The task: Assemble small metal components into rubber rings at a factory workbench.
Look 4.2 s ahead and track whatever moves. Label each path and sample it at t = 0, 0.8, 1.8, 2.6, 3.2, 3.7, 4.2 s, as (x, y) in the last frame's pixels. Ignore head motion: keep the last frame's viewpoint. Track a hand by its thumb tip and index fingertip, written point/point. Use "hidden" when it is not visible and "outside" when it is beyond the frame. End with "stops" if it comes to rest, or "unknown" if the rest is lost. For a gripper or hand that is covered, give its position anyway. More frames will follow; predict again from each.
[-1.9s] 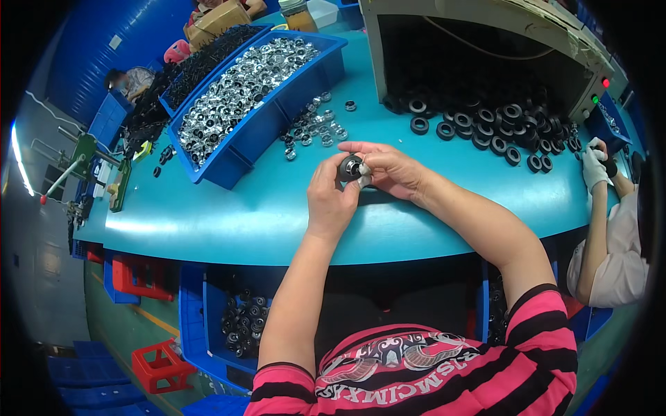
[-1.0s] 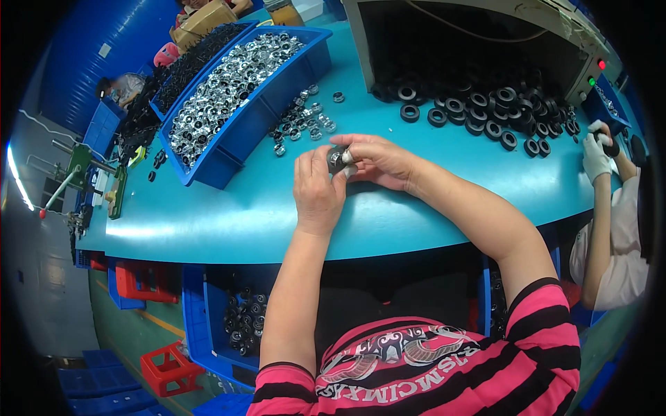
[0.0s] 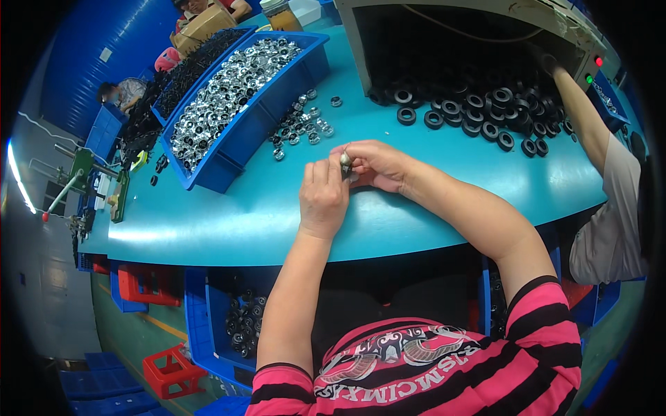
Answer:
black rubber ring: (344, 170) (352, 171) (351, 175) (336, 174) (328, 165) (319, 155) (323, 156)
chrome wheel hub: hidden hidden hidden hidden (334, 160) (305, 187) (325, 237)
left hand: (340, 178)/(341, 154) (343, 177)/(346, 159) (339, 188)/(346, 159) (332, 182)/(329, 161) (336, 172)/(330, 156) (327, 165)/(317, 144) (329, 169)/(320, 147)
right hand: (341, 156)/(330, 157) (346, 164)/(334, 154) (343, 166)/(335, 157) (342, 171)/(334, 165) (341, 167)/(337, 157) (378, 144)/(369, 142) (331, 242)/(313, 233)

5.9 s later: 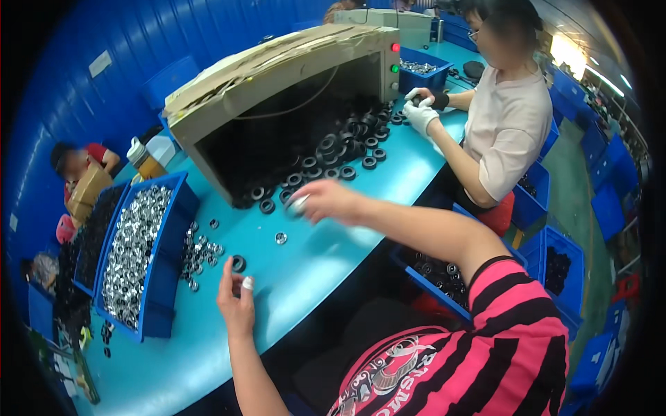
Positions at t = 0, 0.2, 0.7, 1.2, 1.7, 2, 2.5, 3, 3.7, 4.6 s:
black rubber ring: (295, 207) (393, 116) hidden hidden hidden hidden hidden hidden hidden hidden
black rubber ring: (238, 264) (238, 264) (238, 264) (238, 264) (238, 264) (238, 264) (237, 269) (234, 273) (218, 280) (222, 278)
chrome wheel hub: (281, 238) (281, 238) (281, 238) (281, 238) (281, 238) (281, 238) (281, 238) (261, 245) (232, 256) (232, 265)
left hand: (251, 280)/(235, 257) (254, 287)/(246, 265) (252, 289)/(248, 269) (254, 285)/(251, 266) (255, 280)/(252, 265) (222, 279)/(216, 269) (219, 269)/(229, 255) (216, 273)/(228, 257) (199, 283)/(216, 276) (205, 279)/(217, 275)
right hand: (298, 208)/(291, 206) (395, 117)/(392, 118) (403, 90)/(402, 86) (352, 156)/(347, 152) (289, 220)/(283, 215) (249, 259)/(239, 246) (245, 275)/(226, 258) (279, 241)/(272, 234) (234, 258)/(226, 253) (238, 274)/(230, 260)

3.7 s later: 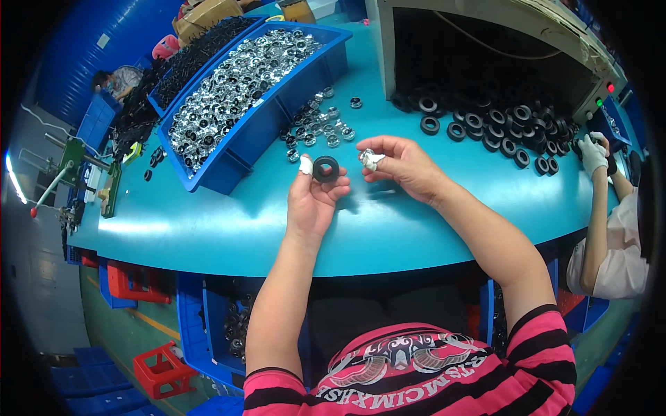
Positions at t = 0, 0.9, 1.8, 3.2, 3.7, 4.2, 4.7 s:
black rubber ring: (326, 170) (335, 172) (345, 171) (345, 171) (343, 165) (344, 169) (343, 173)
chrome wheel hub: (366, 157) (363, 169) (347, 173) (348, 173) (344, 166) (347, 172) (346, 174)
left hand: (301, 161)/(327, 164) (313, 161)/(331, 165) (347, 169)/(347, 158) (350, 168)/(352, 160) (346, 164)/(347, 152) (345, 165)/(347, 156) (349, 167)/(350, 161)
right hand: (368, 161)/(357, 147) (361, 183)/(359, 159) (358, 184)/(350, 167) (356, 182)/(348, 165) (357, 176)/(348, 158) (356, 182)/(349, 168) (357, 185)/(350, 172)

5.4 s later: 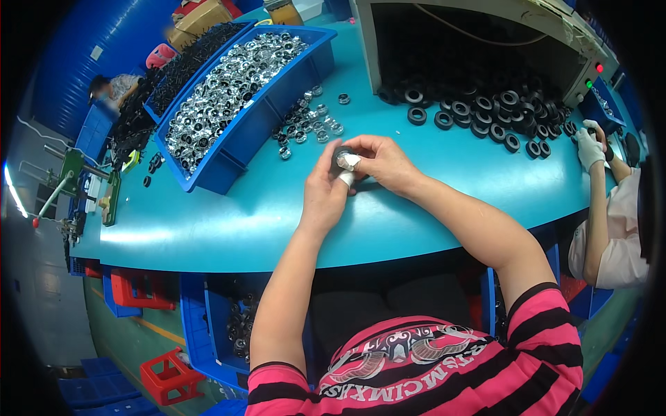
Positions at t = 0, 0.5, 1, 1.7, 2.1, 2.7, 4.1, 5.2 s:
black rubber ring: (343, 159) (344, 159) (344, 155) (338, 159) (337, 161) (337, 171) hidden hidden
chrome wheel hub: (343, 159) (344, 159) (344, 155) (338, 159) (337, 161) (338, 171) hidden hidden
black rubber ring: (391, 96) (391, 96) (391, 96) (391, 96) (391, 96) (391, 96) (392, 91) (322, 185)
chrome wheel hub: (343, 99) (343, 99) (343, 99) (343, 99) (343, 99) (343, 99) (343, 99) (353, 113)
left hand: (348, 171)/(341, 142) (347, 171)/(340, 146) (342, 171)/(335, 146) (335, 170)/(332, 145) (346, 172)/(337, 144) (341, 173)/(338, 156) (223, 340)/(207, 324) (329, 193)/(321, 173)
right hand: (345, 160)/(337, 153) (342, 159)/(343, 155) (342, 152)/(346, 146) (339, 156)/(339, 150) (351, 164)/(341, 151) (354, 171)/(343, 163) (396, 103)/(392, 88) (360, 119)/(355, 110)

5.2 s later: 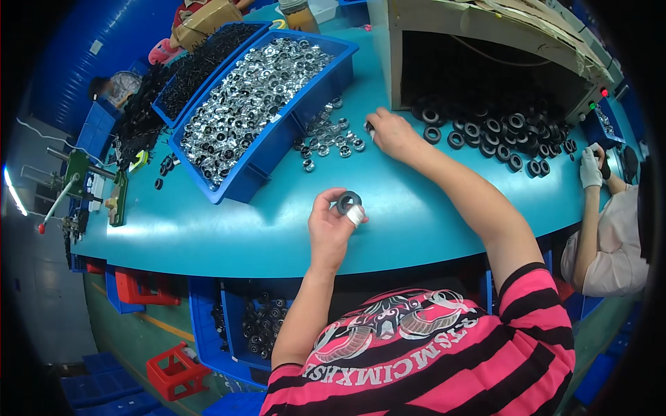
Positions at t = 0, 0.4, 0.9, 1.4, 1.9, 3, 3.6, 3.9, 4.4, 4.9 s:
black rubber ring: (349, 203) (352, 185) (359, 183) (363, 185) (371, 186) (363, 191) (366, 186) (370, 184) (374, 184) (375, 182)
chrome wheel hub: (369, 127) (378, 165) (373, 179) (372, 188) hidden (364, 193) (367, 187) (372, 185) (376, 183) (379, 179)
left hand: (355, 209)/(346, 190) (329, 178)/(354, 168) (340, 178)/(357, 169) (359, 185)/(362, 173) (375, 189)/(370, 174) (364, 189)/(363, 177) (372, 190)/(365, 170) (378, 196)/(369, 169) (375, 194)/(368, 170) (375, 192)/(368, 168)
right hand: (377, 133)/(372, 124) (384, 176)/(377, 162) (380, 188)/(373, 169) (381, 195)/(379, 179) (382, 195)/(383, 183) (373, 194)/(370, 182) (372, 190)/(364, 178) (374, 189)/(364, 183) (370, 183)/(369, 179) (374, 182)/(374, 176)

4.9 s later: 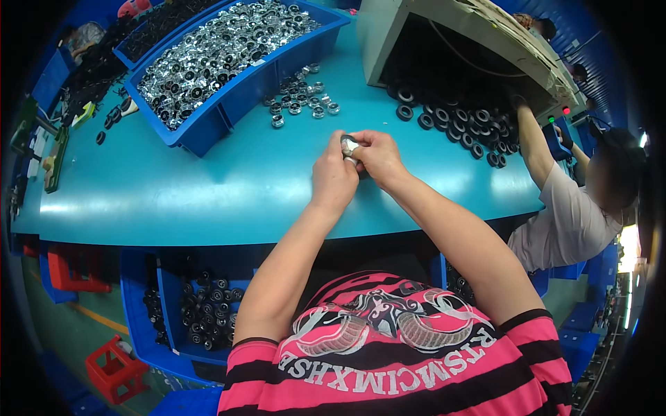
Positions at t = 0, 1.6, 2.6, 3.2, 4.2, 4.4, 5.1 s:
chrome wheel hub: (349, 146) (340, 150) (342, 148) (340, 151) (341, 149) (339, 145) (337, 152)

